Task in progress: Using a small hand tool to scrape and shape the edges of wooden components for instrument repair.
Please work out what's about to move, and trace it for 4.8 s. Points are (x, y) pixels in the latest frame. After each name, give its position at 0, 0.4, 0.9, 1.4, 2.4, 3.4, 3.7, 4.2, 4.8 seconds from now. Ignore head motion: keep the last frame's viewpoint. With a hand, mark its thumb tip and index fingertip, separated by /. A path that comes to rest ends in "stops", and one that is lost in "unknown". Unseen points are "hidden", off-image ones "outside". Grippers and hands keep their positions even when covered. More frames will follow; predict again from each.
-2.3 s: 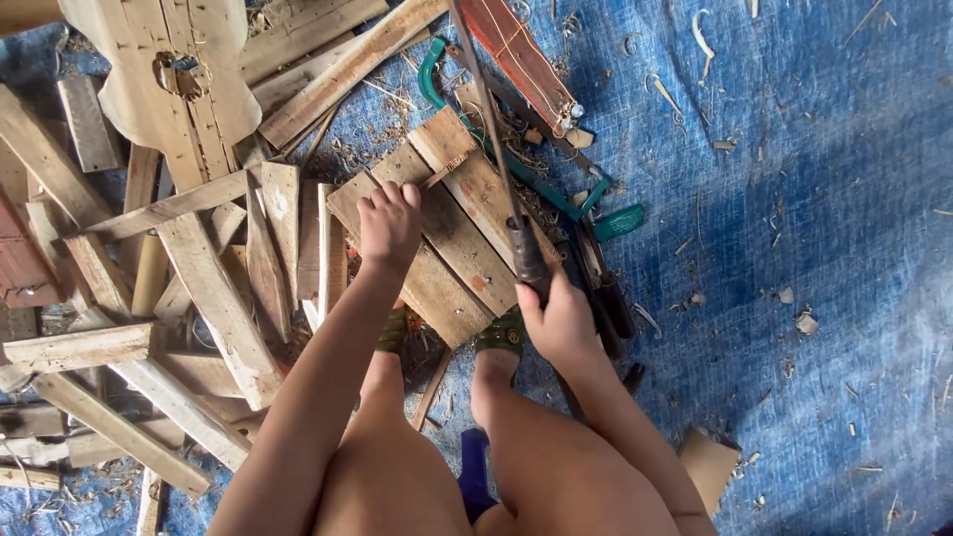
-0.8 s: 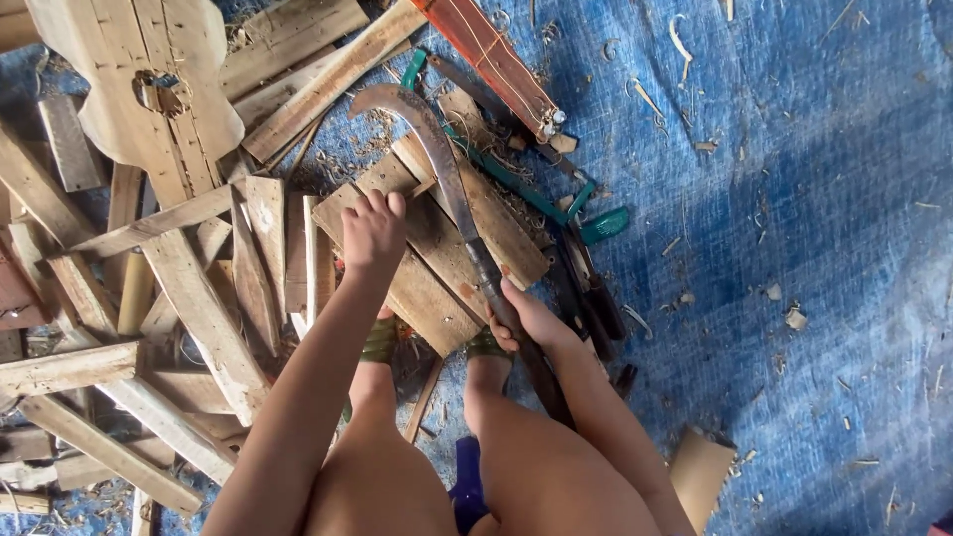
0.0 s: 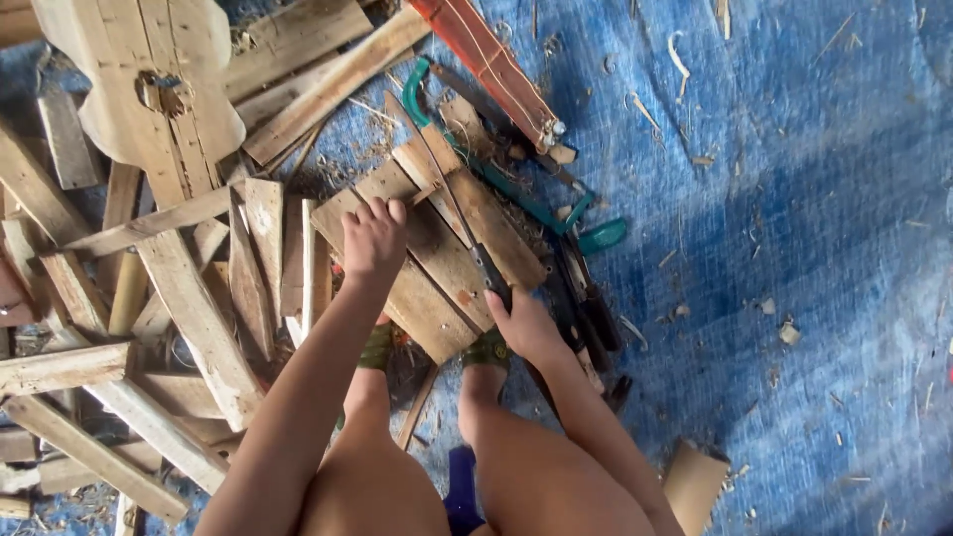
long-handled hooked machete: (482, 259) (511, 239) (476, 262) (516, 236) (499, 246) (507, 242) (489, 261) (494, 246) (476, 255)
right hand: (497, 287)/(509, 310) (514, 277)/(523, 280) (494, 278)/(484, 321) (515, 284)/(536, 261) (499, 292)/(522, 298) (509, 293)/(532, 280) (501, 296)/(510, 316) (506, 290)/(507, 320) (490, 286)/(490, 316)

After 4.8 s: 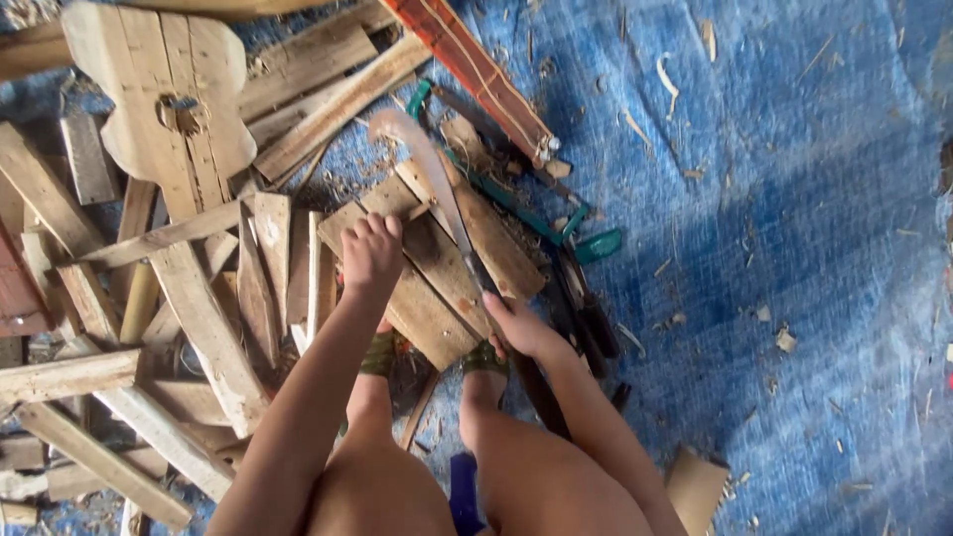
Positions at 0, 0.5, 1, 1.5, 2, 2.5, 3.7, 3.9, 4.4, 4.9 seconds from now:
long-handled hooked machete: (474, 265) (496, 245) (476, 271) (512, 255) (480, 276) (505, 248) (488, 252) (495, 271) (483, 284) (502, 271)
left hand: (386, 229)/(385, 233) (384, 232)/(384, 233) (386, 230)/(385, 232) (383, 236)/(385, 236) (386, 237)/(387, 238) (388, 236)/(386, 235) (383, 233)/(385, 235) (383, 232)/(385, 236) (390, 239)/(390, 236) (377, 253)/(366, 229)
right hand: (487, 295)/(487, 325) (505, 292)/(521, 290) (490, 298)/(503, 322) (513, 300)/(531, 286) (496, 303)/(498, 336) (513, 293)/(522, 299) (499, 300)/(514, 300) (503, 308)/(520, 322) (505, 307)/(489, 347) (498, 321)/(511, 332)

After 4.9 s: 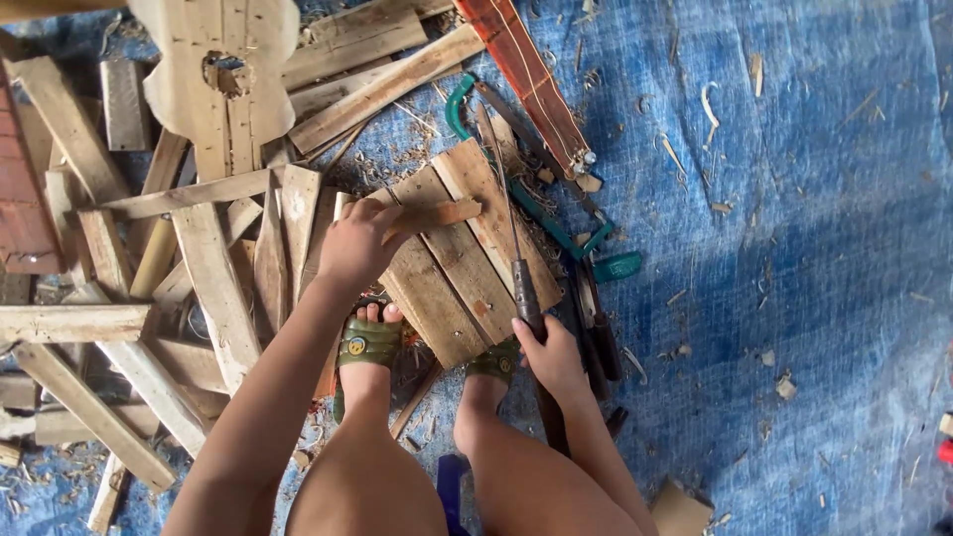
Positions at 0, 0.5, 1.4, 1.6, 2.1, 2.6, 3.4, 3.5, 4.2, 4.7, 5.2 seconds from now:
long-handled hooked machete: (521, 274) (514, 257) (525, 254) stops
tapered pointed wood piece: (271, 265) (271, 265) (269, 268) (264, 258) (269, 286) (357, 291) (282, 311) (213, 310) (195, 279) stops
short pale wooden plank: (298, 216) (298, 216) (298, 216) (298, 216) (298, 216) (298, 216) (298, 216) (298, 216) (298, 216) (313, 218) (379, 203)
slim chisel with brown handle: (599, 317) hidden hidden hidden (624, 327) (626, 315) (610, 319) (605, 321) (610, 323) (611, 305) (566, 281)
left hand: (406, 237)/(398, 212) (256, 349)/(244, 337) (251, 334)/(227, 310) (247, 335)/(239, 324) (235, 335)/(222, 317) (338, 330)/(323, 305) (214, 335)/(214, 339) (147, 347)/(166, 341) (238, 299)/(231, 293) (316, 265)/(283, 258) (380, 258)/(367, 268)
right hand: (514, 323)/(524, 335) (508, 312)/(533, 295) (605, 369)/(614, 402) (606, 384)/(608, 407) (630, 339)/(641, 343) (585, 336)/(594, 334) (604, 329)/(618, 335) (602, 333)/(604, 330) (610, 327)/(621, 329) (592, 306)/(606, 322) (560, 310)/(567, 303)

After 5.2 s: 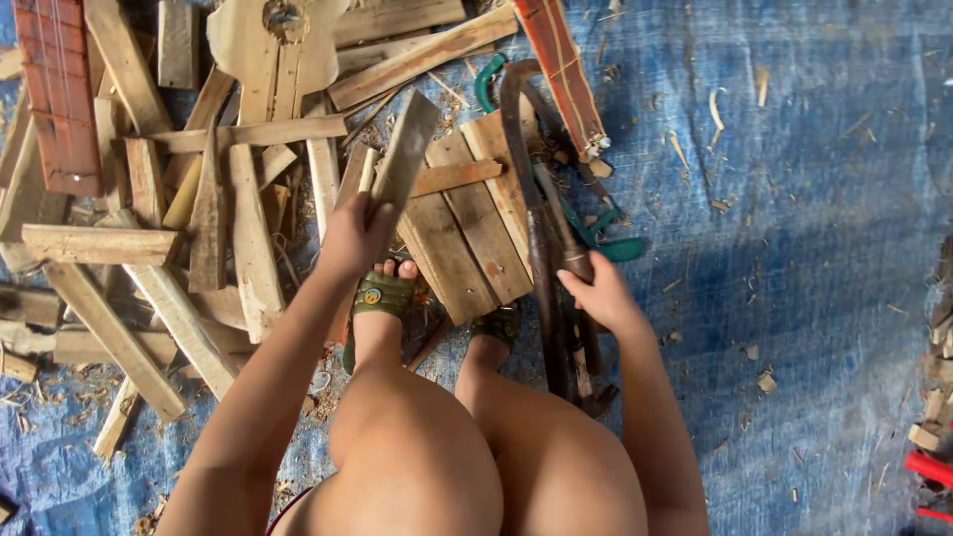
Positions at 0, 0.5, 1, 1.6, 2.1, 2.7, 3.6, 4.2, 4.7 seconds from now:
short pale wooden plank: (399, 161) (466, 244) (472, 236) stops
slim chisel with brown handle: (572, 250) (549, 266) (555, 258) (546, 240) (547, 254) (544, 246) (544, 242) (558, 254) (554, 242)
left hand: (398, 210)/(384, 220) (447, 273)/(434, 253) (460, 275)/(462, 225) stops
right hand: (564, 278)/(571, 273) (558, 287)/(582, 283) (564, 276)/(585, 264) (556, 236)/(571, 227) (557, 268)/(574, 258) (542, 252)/(570, 274) (552, 240)/(571, 238) (565, 269)/(589, 260) (570, 241)/(581, 230)

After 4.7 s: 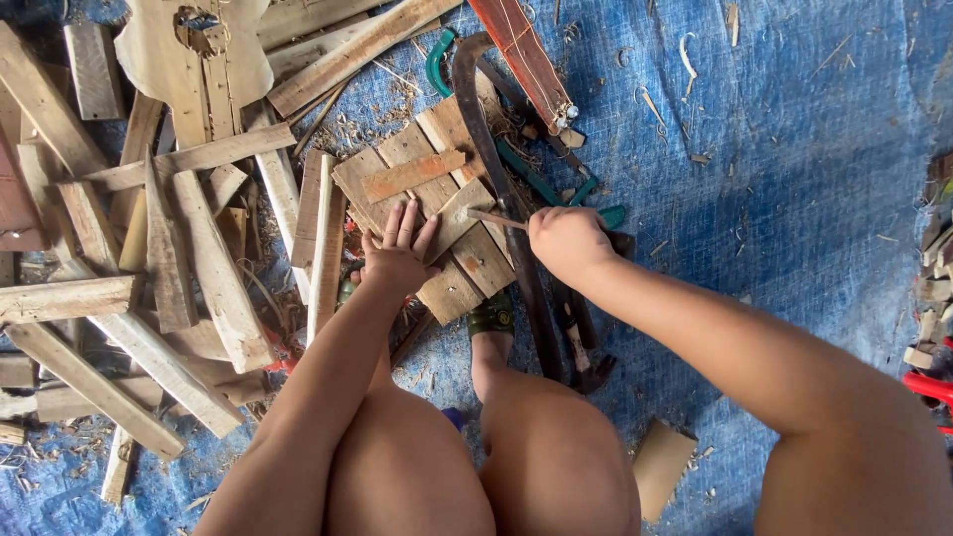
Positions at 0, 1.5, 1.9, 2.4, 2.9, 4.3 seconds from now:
slim chisel with brown handle: (529, 226) (511, 257) (545, 239) (524, 226) (526, 219) (524, 214)
right hand: (545, 223)/(556, 210) (511, 274)/(540, 290) (554, 263)/(569, 257) (522, 231)/(558, 238) (518, 218)/(555, 231) (527, 214)/(557, 220)

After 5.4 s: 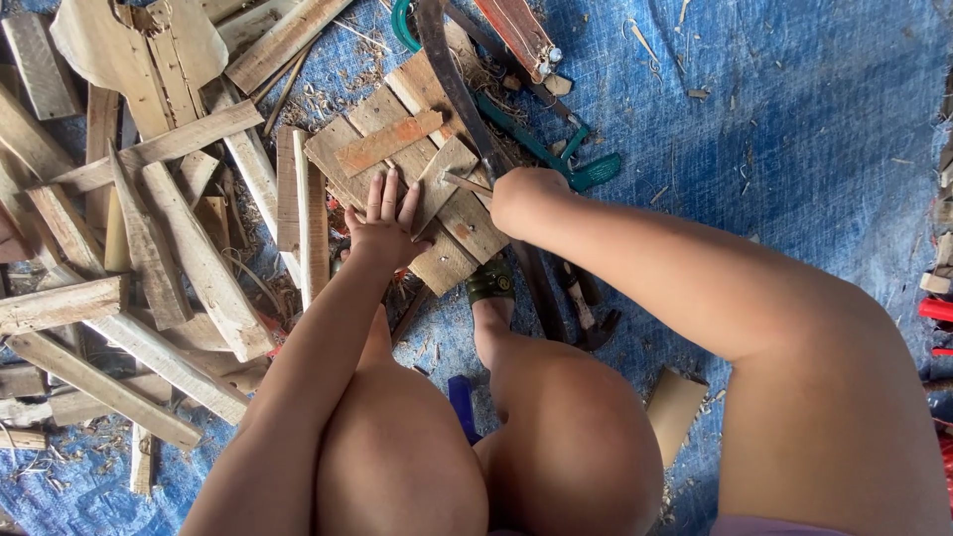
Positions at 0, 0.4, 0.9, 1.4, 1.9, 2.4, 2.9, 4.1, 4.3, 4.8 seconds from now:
short pale wooden plank: (435, 185) (434, 182) (426, 178) (414, 176) (410, 184) (415, 178) (413, 169) stops
slim chisel with brown handle: (499, 197) (493, 196) (477, 220) (457, 225) (464, 224) (470, 218) (464, 207) (476, 191) stops
left hand: (429, 242)/(413, 184) (428, 240)/(413, 182) (427, 241)/(408, 181) (432, 248)/(401, 181) (372, 248)/(356, 226) (423, 239)/(414, 197) stops
right hand: (518, 213)/(533, 212) (530, 201)/(511, 213) (467, 225)/(494, 244) (452, 228)/(469, 253) (458, 230)/(474, 251) (466, 217)/(488, 242) (459, 211)/(481, 239) (472, 198)/(505, 204) (494, 180)/(507, 185) (472, 191)/(499, 206)

